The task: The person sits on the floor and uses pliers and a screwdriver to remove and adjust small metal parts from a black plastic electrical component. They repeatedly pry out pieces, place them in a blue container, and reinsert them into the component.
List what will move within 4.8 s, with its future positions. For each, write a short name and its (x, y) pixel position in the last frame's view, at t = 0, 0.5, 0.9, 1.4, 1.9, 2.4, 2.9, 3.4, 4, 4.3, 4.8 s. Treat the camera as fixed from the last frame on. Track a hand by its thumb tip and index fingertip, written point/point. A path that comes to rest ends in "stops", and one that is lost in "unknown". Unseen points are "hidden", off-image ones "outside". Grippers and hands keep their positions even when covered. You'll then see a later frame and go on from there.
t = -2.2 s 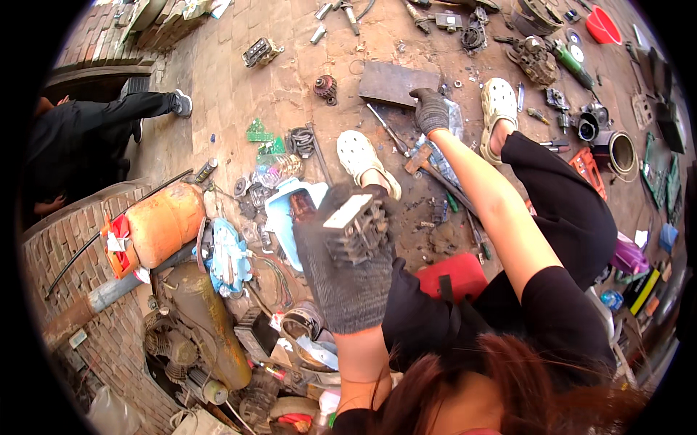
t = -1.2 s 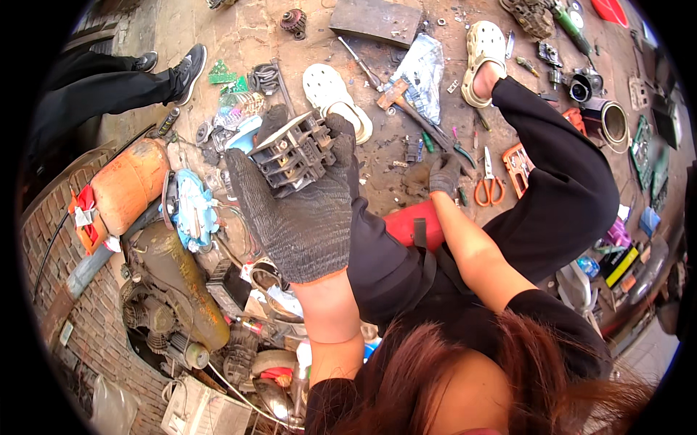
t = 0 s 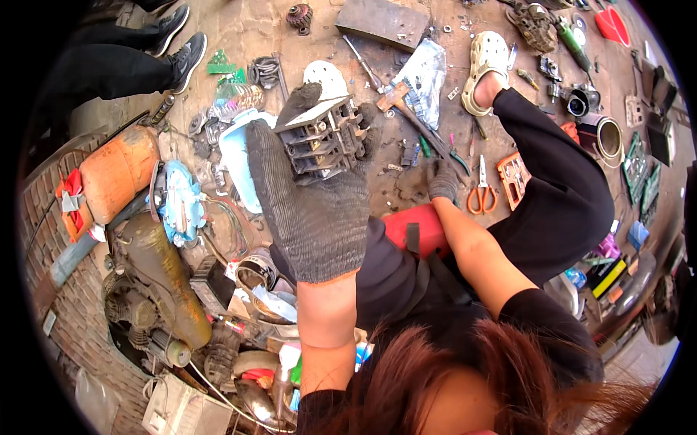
black plastic electrical contactor: (322, 138) (310, 138) (316, 100) (350, 230) (327, 308) (405, 346) (417, 302) (416, 303) (428, 320) (432, 325) (437, 307)
green-handled screwdriver: (421, 140) (418, 150) (407, 191) outside (494, 402) (514, 421) (520, 412) (507, 421) (505, 420) (513, 426) (505, 431)
left hand: (242, 140)/(297, 101) (243, 127)/(299, 91) (247, 104)/(292, 78) (270, 206)/(340, 201) (242, 293)/(315, 292) (343, 372)/(369, 301) (354, 330)/(365, 244) (340, 330)/(345, 256) (393, 335)/(386, 273) (403, 337)/(395, 282) (372, 328)/(375, 258)
right hand: (430, 162)/(440, 160) (415, 160)/(431, 157) (413, 174)/(413, 164) (494, 294)/(481, 253) (537, 267)/(526, 239) (583, 322)/(560, 269) (582, 302)/(556, 258) (575, 301)/(549, 269) (543, 284)/(552, 251) (544, 290)/(564, 269) (534, 283)/(561, 275)

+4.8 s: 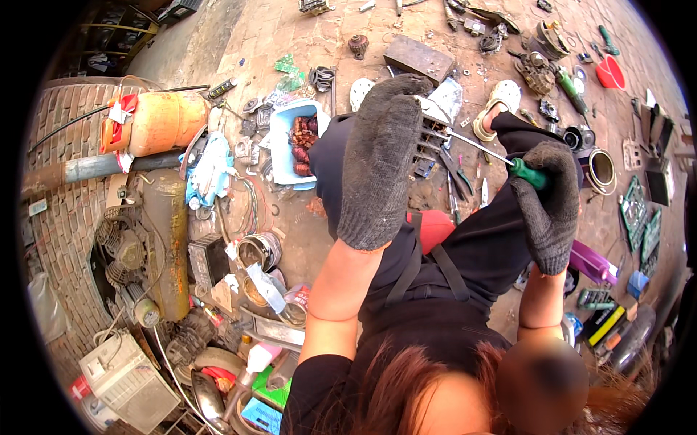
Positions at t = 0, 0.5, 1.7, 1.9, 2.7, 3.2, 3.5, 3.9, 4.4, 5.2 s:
black plastic electrical contactor: (429, 133) (422, 128) (423, 131) (415, 125) (424, 128) (428, 129) (420, 131) (405, 106) (362, 71) (332, 68)
green-handled screwdriver: (505, 161) (506, 161) (503, 164) (497, 163) (505, 154) (504, 156) (508, 157) (528, 120) (515, 104) (477, 106)
left hand: (385, 119)/(393, 93) (379, 111)/(395, 86) (368, 104)/(398, 87) (371, 102)/(399, 89) (391, 105)/(415, 88) (388, 108)/(414, 90) (374, 104)/(413, 92) (357, 79)/(419, 74) (319, 51)/(365, 43) (301, 57)/(338, 57)
right hand: (515, 181)/(531, 158) (514, 181)/(533, 160) (514, 182)/(522, 158) (510, 185)/(513, 158) (518, 172)/(526, 146) (517, 171)/(521, 148) (517, 174)/(528, 150) (530, 134)/(520, 122) (495, 96)/(491, 98) (466, 105)/(471, 112)

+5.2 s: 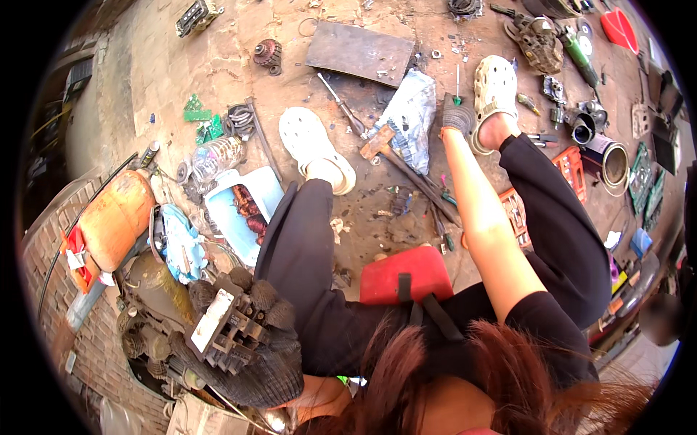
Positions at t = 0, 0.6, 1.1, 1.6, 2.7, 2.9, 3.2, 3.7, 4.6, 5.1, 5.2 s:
black plastic electrical contactor: (231, 324) (242, 317) (318, 291) (451, 380) (362, 388) (361, 402) (376, 417) (386, 420) (372, 389) (380, 424) (382, 420)
green-handled screwdriver: (457, 91) (437, 115) stops
left hand: (189, 338)/(222, 285) (187, 329)/(227, 269) (234, 275)/(306, 266) (387, 387)/(462, 380) (305, 386)/(348, 382) (302, 397)/(356, 399) (323, 422)/(375, 404) (331, 418)/(380, 413) (315, 388)/(371, 379) (338, 433)/(373, 408) (342, 429)/(374, 404)
right hand: (442, 93)/(451, 99) (433, 100)/(444, 99) outside/(397, 408) (354, 429)/(347, 417) (377, 432)/(367, 424) (395, 430)/outside (412, 419)/outside (411, 418)/outside (389, 419)/(390, 431) (394, 421)/outside (396, 419)/outside

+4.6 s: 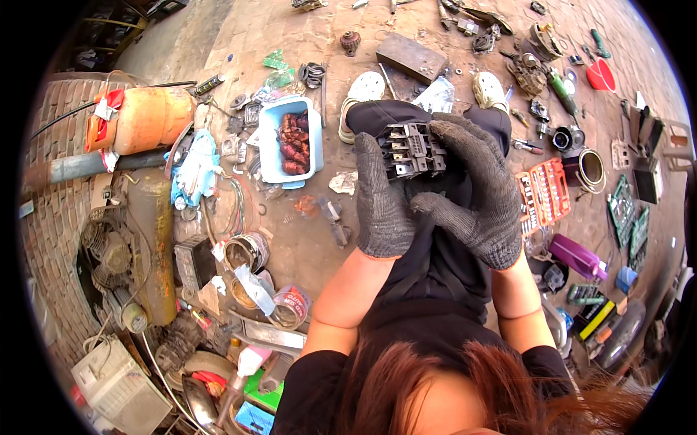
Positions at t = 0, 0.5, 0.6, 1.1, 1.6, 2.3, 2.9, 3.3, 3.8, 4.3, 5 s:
black plastic electrical contactor: (412, 151) (424, 162) (424, 163) (422, 165) (453, 172) (455, 199) (370, 211) (372, 131) (365, 112) (378, 155) (357, 238)
green-handled screwdriver: (450, 123) (450, 123) (450, 123) (450, 123) (450, 123) (450, 123) (450, 123) (450, 123) (454, 137) (435, 157) (459, 263)
left hand: (358, 139)/(417, 120) (380, 152)/(422, 124) (384, 153)/(422, 125) (372, 155)/(417, 130) (450, 202)/(433, 139) (459, 252)/(433, 157) (345, 196)/(365, 180) (343, 126)/(361, 112) (333, 108)/(351, 93) (340, 141)/(366, 128) (309, 213)/(349, 208)
right hand: (424, 199)/(442, 129) (432, 195)/(451, 128) (434, 194)/(450, 129) (432, 195)/(449, 133) (441, 205)/(455, 141) (453, 232)/(451, 154) (424, 214)/(433, 175) (438, 142)/(446, 144) (444, 134)/(455, 138) (449, 168)/(444, 158) (466, 293)/(470, 268)

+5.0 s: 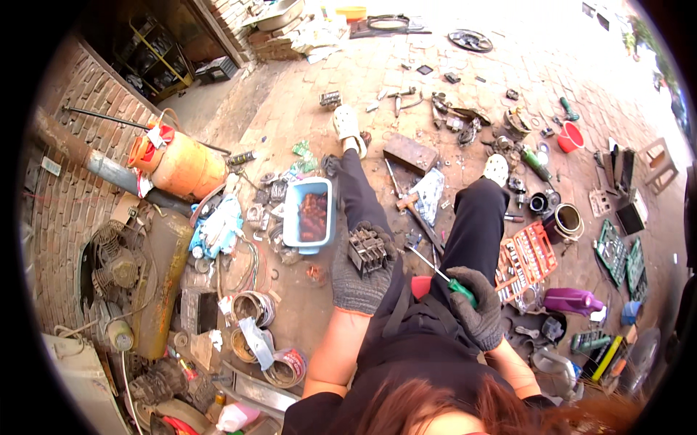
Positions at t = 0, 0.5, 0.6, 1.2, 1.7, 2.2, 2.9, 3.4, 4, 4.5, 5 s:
black plastic electrical contactor: (368, 250) (363, 237) (364, 240) (365, 223) (361, 226) (354, 235) (357, 239) (358, 247) (347, 225) (359, 227) (362, 235)
green-handled screwdriver: (446, 279) (409, 265) (393, 261) (400, 215) (401, 200) (396, 209) (404, 200) (395, 206) (384, 212) (387, 219) (399, 206)
left hand: (336, 230)/(364, 226) (331, 220)/(359, 215) (331, 222)/(359, 217) (333, 210)/(358, 203) (335, 209)/(356, 208) (332, 215)/(355, 211) (333, 217)/(355, 218) (342, 224)/(361, 228) (319, 208)/(344, 200) (330, 203)/(360, 200) (340, 206)/(365, 209)
right hand: (454, 294)/(454, 273) (442, 291)/(439, 263) (434, 296)/(426, 269) (420, 281)/(405, 247) (406, 244)/(403, 229) (393, 231)/(387, 221) (392, 226)/(388, 219) (390, 227)/(391, 222) (401, 270)/(387, 242) (385, 260)/(384, 240) (399, 241)/(397, 232)

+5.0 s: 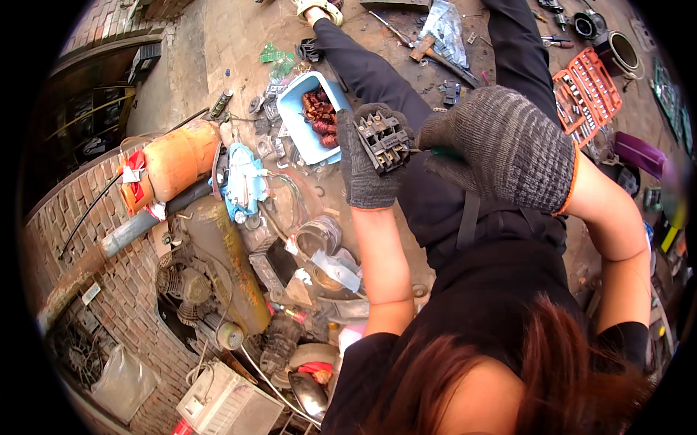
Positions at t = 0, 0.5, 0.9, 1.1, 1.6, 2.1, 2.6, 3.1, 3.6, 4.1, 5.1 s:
black plastic electrical contactor: (383, 141) (376, 121) (351, 126) (351, 125) (359, 124) (360, 128) (333, 126) (370, 132) (376, 126) (373, 113) (365, 112)
green-handled screwdriver: (425, 151) (404, 133) (399, 149) (394, 147) (382, 143) (386, 143) (366, 134) (380, 128) (394, 123) (389, 126) (379, 133)
left hand: (334, 117)/(371, 104) (340, 111)/(359, 99) (329, 112)/(340, 105) (330, 111)/(343, 101) (323, 123)/(344, 106) (316, 121)/(343, 103) (298, 131)/(313, 108) (330, 122)/(357, 114) (341, 118)/(362, 110) (341, 106)/(368, 97) (334, 109)/(344, 97)
right hand: (442, 158)/(435, 140) (449, 165)/(423, 125) (438, 181)/(423, 148) (429, 177)/(414, 145) (426, 173)/(400, 139) (427, 175)/(398, 146) (401, 155)/(384, 135) (395, 113)/(392, 101) (406, 127)/(404, 115) (396, 136)/(393, 121) (427, 149)/(392, 127)

